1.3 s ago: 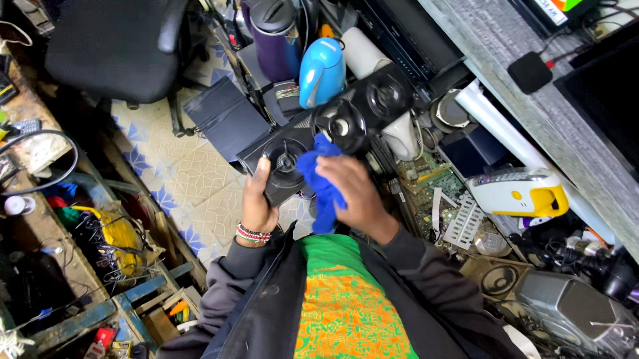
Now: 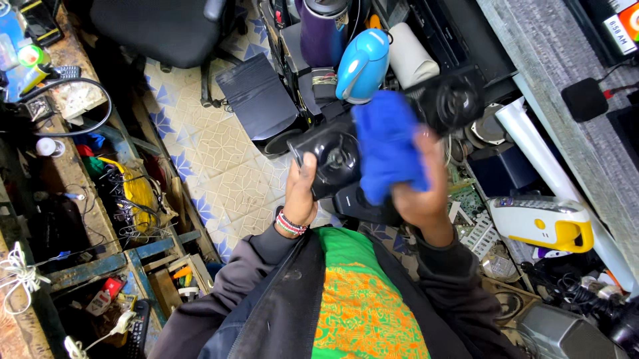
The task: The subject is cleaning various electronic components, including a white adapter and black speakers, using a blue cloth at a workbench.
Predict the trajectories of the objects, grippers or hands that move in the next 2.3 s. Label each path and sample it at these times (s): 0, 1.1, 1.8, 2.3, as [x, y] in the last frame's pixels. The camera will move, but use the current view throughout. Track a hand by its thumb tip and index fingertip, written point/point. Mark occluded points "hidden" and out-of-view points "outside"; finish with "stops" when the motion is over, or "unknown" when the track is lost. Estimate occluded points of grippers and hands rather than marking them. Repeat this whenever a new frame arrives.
long black three-driver speaker: [387, 132] [409, 146] [371, 139] [369, 146]
blue cloth: [387, 145] [330, 234] [350, 196] [352, 195]
left hand: [306, 151]/[312, 139] [307, 158]/[328, 153] [320, 170]/[310, 151] [321, 171]/[309, 151]
right hand: [402, 174]/[420, 136] [315, 230]/[312, 215] [341, 204]/[338, 170] [352, 194]/[335, 177]

